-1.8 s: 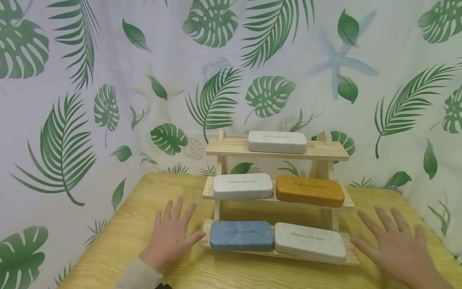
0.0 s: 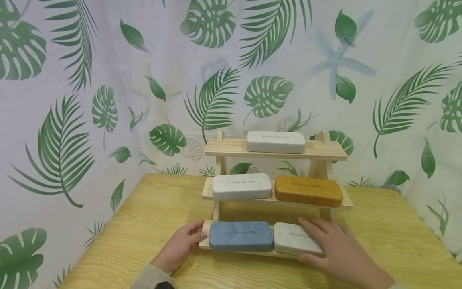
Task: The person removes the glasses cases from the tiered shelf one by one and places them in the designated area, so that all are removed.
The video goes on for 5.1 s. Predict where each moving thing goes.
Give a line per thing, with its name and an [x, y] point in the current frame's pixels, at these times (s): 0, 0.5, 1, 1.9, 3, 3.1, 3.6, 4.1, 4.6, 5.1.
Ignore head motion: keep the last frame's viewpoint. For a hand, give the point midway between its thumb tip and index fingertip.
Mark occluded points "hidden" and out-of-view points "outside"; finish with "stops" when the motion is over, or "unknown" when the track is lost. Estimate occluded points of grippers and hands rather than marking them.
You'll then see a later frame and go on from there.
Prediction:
white glasses case: [305, 241] [305, 241] [305, 241] [316, 240] [379, 228] [381, 226] [380, 212] [372, 203] [366, 207] [365, 208]
right hand: [299, 228] [297, 231] [297, 231] [308, 230] [369, 222] [371, 220] [372, 207] [365, 197] [359, 200] [359, 202]

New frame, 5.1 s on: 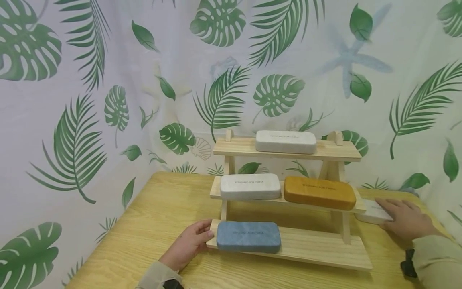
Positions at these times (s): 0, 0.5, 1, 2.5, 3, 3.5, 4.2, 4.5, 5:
white glasses case: [380, 213] [382, 212] [390, 215] stops
right hand: [373, 206] [377, 207] [373, 205] [318, 219] [286, 228] [259, 230] [246, 228] [246, 230] [242, 232]

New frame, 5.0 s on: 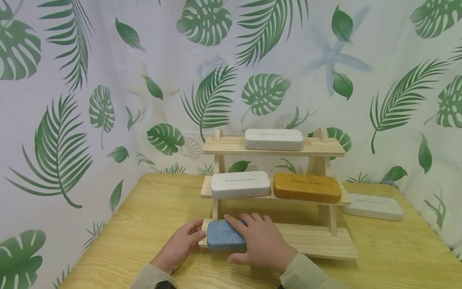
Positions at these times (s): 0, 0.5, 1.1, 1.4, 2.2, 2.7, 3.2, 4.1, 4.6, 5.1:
blue glasses case: [235, 235] [235, 236] [240, 238] [245, 239] [267, 237] [284, 234] [305, 235] [359, 234] [378, 227] [376, 223]
right hand: [233, 229] [234, 228] [238, 231] [243, 232] [261, 230] [277, 227] [295, 227] [345, 226] [364, 221] [365, 216]

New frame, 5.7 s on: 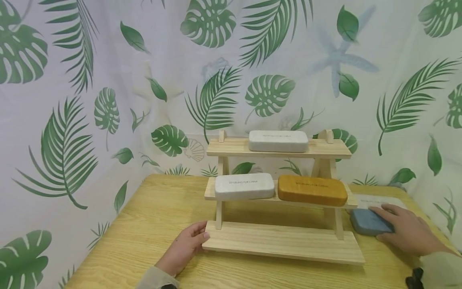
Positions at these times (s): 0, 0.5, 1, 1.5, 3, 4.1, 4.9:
blue glasses case: [379, 222] [374, 217] [373, 217] [393, 220] stops
right hand: [368, 216] [363, 212] [363, 211] [361, 210] [338, 193] [308, 186] [301, 183]

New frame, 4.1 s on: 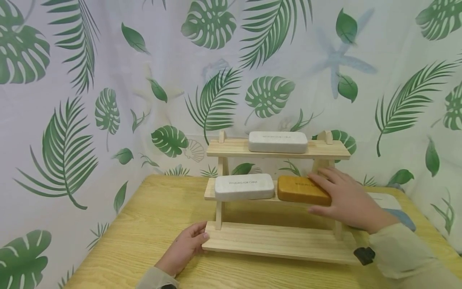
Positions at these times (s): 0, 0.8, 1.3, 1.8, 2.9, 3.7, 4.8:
orange glasses case: [310, 190] [309, 190] [308, 190] [308, 190] [317, 196] [335, 206] [372, 221]
right hand: [308, 187] [300, 184] [299, 184] [299, 184] [308, 193] [323, 200] [357, 214]

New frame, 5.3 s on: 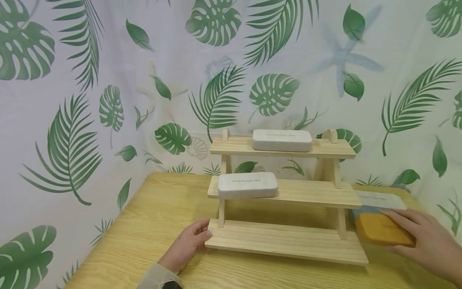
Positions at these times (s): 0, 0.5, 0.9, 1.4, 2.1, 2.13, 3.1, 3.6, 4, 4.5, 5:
right hand: [378, 222] [382, 229] [378, 228] [374, 223] [372, 221] [372, 221] [365, 211] [355, 203] [341, 201] [317, 196] [298, 189]

